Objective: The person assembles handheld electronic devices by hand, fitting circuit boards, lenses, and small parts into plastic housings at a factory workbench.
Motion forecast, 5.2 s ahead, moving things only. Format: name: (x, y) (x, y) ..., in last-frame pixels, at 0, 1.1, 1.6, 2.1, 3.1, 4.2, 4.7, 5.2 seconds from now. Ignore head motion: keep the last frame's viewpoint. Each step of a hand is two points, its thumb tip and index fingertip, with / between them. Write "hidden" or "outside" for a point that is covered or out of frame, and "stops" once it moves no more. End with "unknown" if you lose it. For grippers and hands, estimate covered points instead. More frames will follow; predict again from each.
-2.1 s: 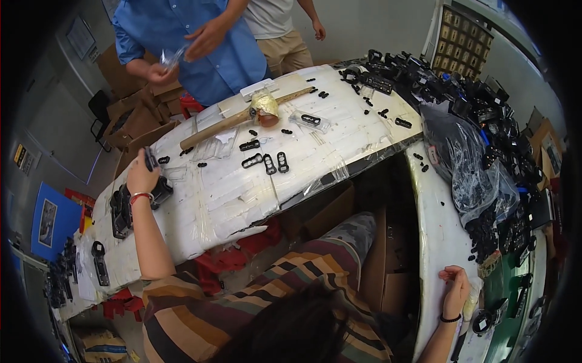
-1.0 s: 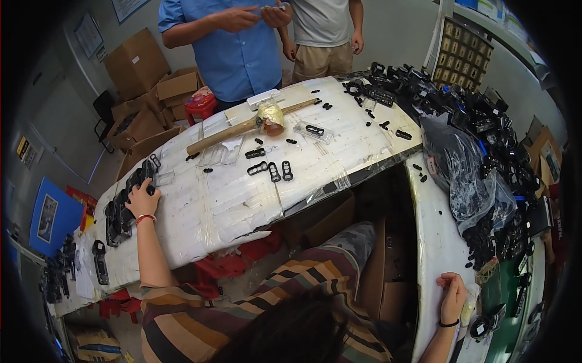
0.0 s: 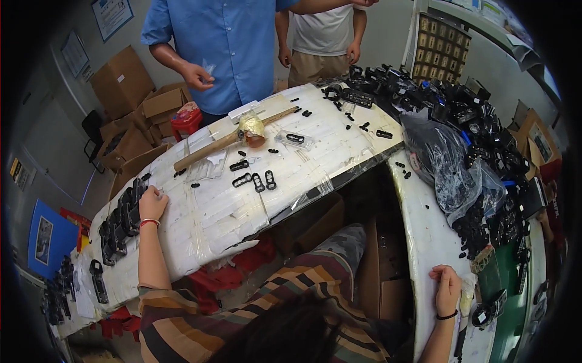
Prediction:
clear plastic cover with black button insert: (295, 139) (295, 139) (300, 140) (404, 149) (427, 268) (429, 270) stops
left hand: (161, 195)/(156, 193) (227, 158)/(227, 153) (286, 148)/(299, 133) (408, 151)/(421, 137) (423, 277)/(438, 262) (420, 275)/(425, 268) (420, 277)/(426, 268) (456, 160)/(457, 151)
right hand: (445, 267)/(434, 271) (437, 269)/(432, 271) (433, 272)/(431, 272) (457, 262)/(457, 260) (434, 276)/(438, 272) (485, 313)/(496, 302) (488, 308)/(494, 299) (485, 316)/(496, 299)

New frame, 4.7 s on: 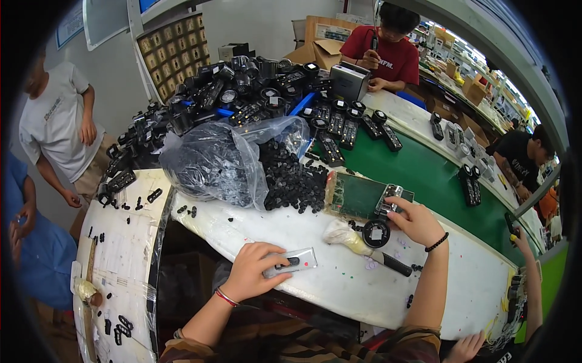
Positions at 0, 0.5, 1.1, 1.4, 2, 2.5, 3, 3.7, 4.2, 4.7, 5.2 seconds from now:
clear plastic cover with black button insert: (290, 262) (289, 263) (289, 263) (289, 263) (289, 263) hidden hidden hidden hidden (278, 278) (303, 260)
black handheld device with round head: hidden hidden (179, 118) (166, 106) (227, 134) (305, 273) (268, 264) (271, 263) (270, 263) (268, 266) (291, 236)
left hand: (288, 275)/(284, 265) (213, 158)/(207, 148) (182, 113)/(165, 114) (160, 108)/(152, 110) (193, 152)/(188, 130) (260, 297)/(266, 267) (220, 274)/(250, 232) (256, 276)/(258, 247) (250, 268)/(257, 247) (254, 255)/(259, 255) (250, 233)/(276, 220)
right hand: (392, 216)/(389, 201) (397, 222)/(392, 198) (399, 226)/(393, 199) (390, 223)/(383, 202) (389, 225)/(386, 196) (345, 247)/(326, 230) (299, 281)/(285, 244) (297, 274)/(276, 252) (294, 276)/(275, 252) (281, 282)/(276, 247) (304, 251)/(294, 240)

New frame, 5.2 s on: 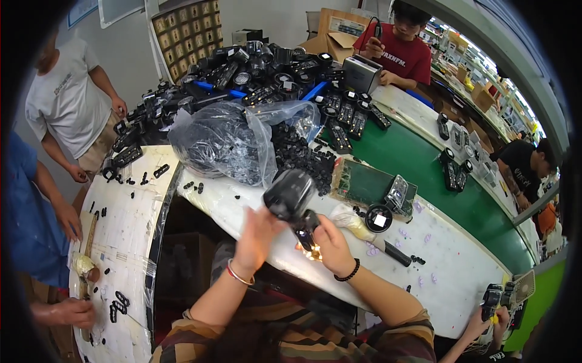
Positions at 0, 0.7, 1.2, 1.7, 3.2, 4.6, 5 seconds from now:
black handheld device with round head: (299, 215) (309, 216) (308, 215) (308, 213) outside stops
left hand: (259, 209)/(285, 199) (313, 256)/(305, 212) (311, 258)/(303, 211) (314, 254)/(305, 210) outside (251, 290)/(247, 278) (258, 322)/(256, 319)
right hand: (310, 231)/(301, 220) (302, 238)/(299, 220) (302, 238)/(300, 219) (303, 235)/(300, 218) (316, 233)/(308, 244) (305, 243)/(303, 251) (304, 245)/(302, 252)

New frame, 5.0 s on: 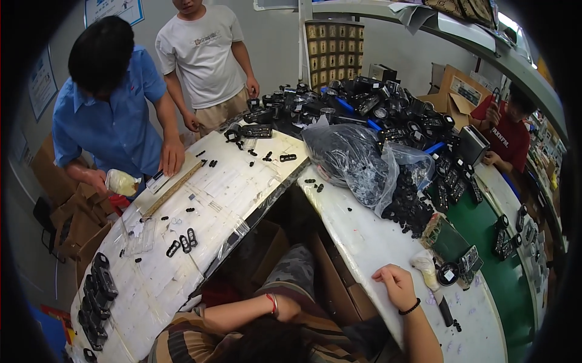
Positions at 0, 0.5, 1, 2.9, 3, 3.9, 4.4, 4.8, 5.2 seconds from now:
left hand: (296, 321)/(295, 318) (317, 299)/(316, 298) (260, 226)/(263, 218) (370, 261)/(380, 246) (372, 266)/(383, 253) (366, 280)/(365, 272) (374, 266)/(382, 251) stops
right hand: (382, 271)/(377, 277) (384, 270)/(378, 277) (383, 271)/(378, 278) (369, 281)/(378, 267) (364, 288)/(374, 277) (362, 301)/(372, 301) (406, 233)/(404, 231) (394, 257)/(394, 252) (390, 271)/(390, 265)

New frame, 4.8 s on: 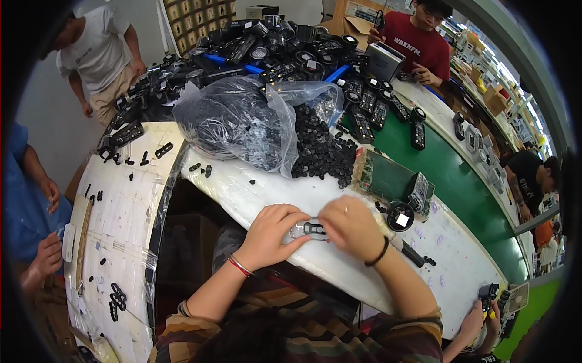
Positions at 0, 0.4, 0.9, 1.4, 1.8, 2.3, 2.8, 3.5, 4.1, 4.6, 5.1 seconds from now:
clear plastic cover with black button insert: (311, 230) (311, 230) (310, 229) (315, 230) (320, 231) (320, 231) hidden hidden hidden hidden (326, 229)
black handheld device with round head: (124, 137) (124, 137) (124, 137) (116, 141) (116, 128) (354, 211) (361, 263) (312, 224) (302, 219) (302, 226) (327, 208)
left hand: (306, 237)/(306, 218) (307, 237)/(306, 218) (298, 224)/(296, 209) (138, 125)/(134, 110) (117, 129)/(111, 121) (323, 201)/(356, 187) (358, 274)/(371, 222) (296, 217)/(304, 198) (283, 202)/(295, 195) (248, 202)/(278, 193) (331, 247)/(314, 196)
right hand: (326, 220)/(324, 215) (328, 235)/(326, 230) (326, 241)/(327, 233) (326, 238)/(329, 228) (345, 225)/(353, 219) (378, 202)/(343, 198) (339, 266)/(321, 238) (311, 242)/(322, 209) (307, 241)/(313, 208) (310, 244)/(317, 211) (342, 209)/(318, 206)

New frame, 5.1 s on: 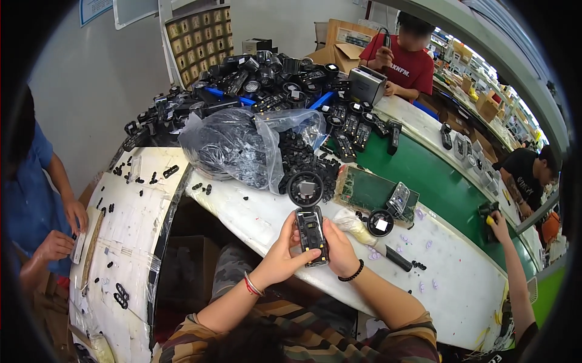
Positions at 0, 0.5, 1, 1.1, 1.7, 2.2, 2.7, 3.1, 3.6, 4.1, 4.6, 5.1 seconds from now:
clear plastic cover with black button insert: (311, 238) (305, 240) (307, 238) (307, 238) (242, 264) (97, 343) hidden hidden hidden hidden hidden hidden
black handheld device with round head: (309, 218) (305, 220) (306, 219) (305, 219) (206, 263) (85, 330) (91, 358) (93, 361) outside stops
left hand: (315, 253)/(298, 209) (309, 256)/(292, 211) (311, 255)/(297, 210) (310, 256)/(300, 211) (248, 277)/(236, 238) (98, 346)/(85, 336) outside/(88, 350) (103, 359)/(94, 353) (98, 339)/(87, 336) (145, 306)/(141, 300) (158, 308)/(155, 302) (201, 303)/(199, 291)
right hand: (324, 219)/(304, 218) (310, 232)/(298, 219) (313, 229)/(301, 216) (313, 230)/(299, 217) (321, 236)/(317, 224) (320, 241)/(321, 235) (316, 243)/(318, 241) (314, 245)/(316, 244) (313, 246)/(315, 245) (312, 247)/(315, 247) (311, 247)/(315, 248) (309, 254)/(312, 255)

